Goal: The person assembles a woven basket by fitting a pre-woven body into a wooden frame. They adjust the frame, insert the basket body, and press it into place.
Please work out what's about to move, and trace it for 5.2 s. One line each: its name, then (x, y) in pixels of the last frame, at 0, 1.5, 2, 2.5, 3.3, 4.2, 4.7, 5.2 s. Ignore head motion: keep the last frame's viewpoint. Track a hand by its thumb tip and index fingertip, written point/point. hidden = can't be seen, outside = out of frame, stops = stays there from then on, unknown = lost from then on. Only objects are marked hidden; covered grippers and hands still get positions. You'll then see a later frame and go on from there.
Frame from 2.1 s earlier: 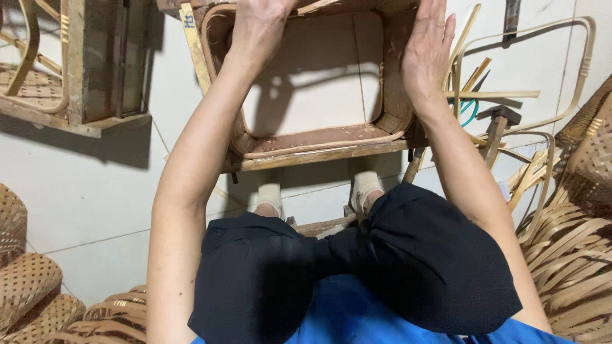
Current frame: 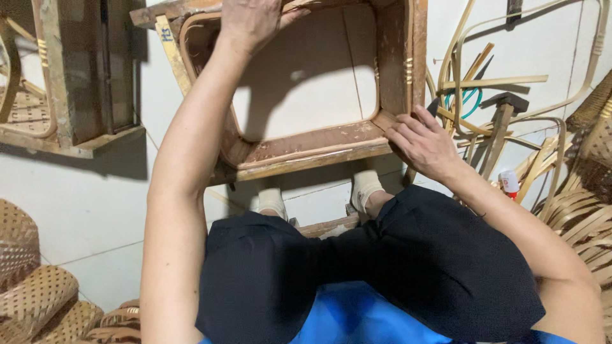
woven bamboo basket body: (16, 241) (16, 241) (16, 241) (16, 241) (16, 241) outside (65, 157) (199, 56)
rectangular bamboo rim hoop: (298, 81) (299, 58) (297, 62) (295, 67) (275, 64) stops
right hand: (393, 140)/(387, 127) (329, 154)/(324, 133) unknown

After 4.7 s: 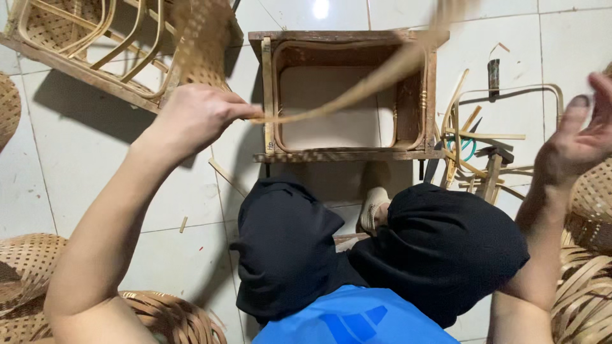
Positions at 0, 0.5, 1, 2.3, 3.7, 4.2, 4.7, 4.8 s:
woven bamboo basket body: (258, 72) (326, 61) (330, 71) (313, 32) (345, 103) (346, 103) (344, 108) (343, 108)
left hand: (242, 111)/(264, 113) (295, 142)/(310, 136) (305, 62)/(302, 30) (173, 35)/(155, 8) (278, 81)/(266, 73) (282, 79)/(269, 73) (296, 82)/(270, 76) (308, 96)/(289, 63)
right hand: (574, 101)/(581, 83) (365, 4)/outside (331, 46)/(328, 41) (353, 30)/(341, 32) (343, 101)/(341, 104) (349, 103)/(342, 107) (338, 105)/(336, 109) (334, 104)/(337, 109)

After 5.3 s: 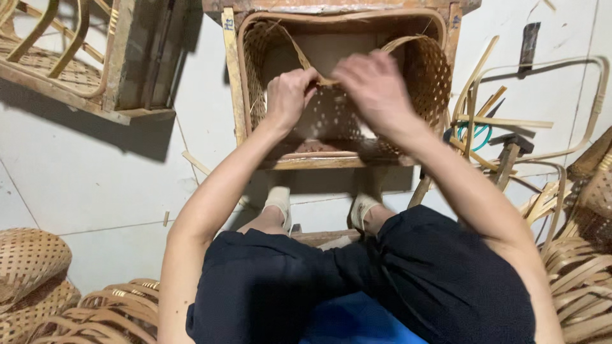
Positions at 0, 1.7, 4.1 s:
left hand: (316, 79)/(317, 75) (250, 32)/(234, 11) (340, 69)/(337, 56)
right hand: (356, 80)/(349, 70) (335, 51)/(331, 54) (402, 48)/(404, 45)

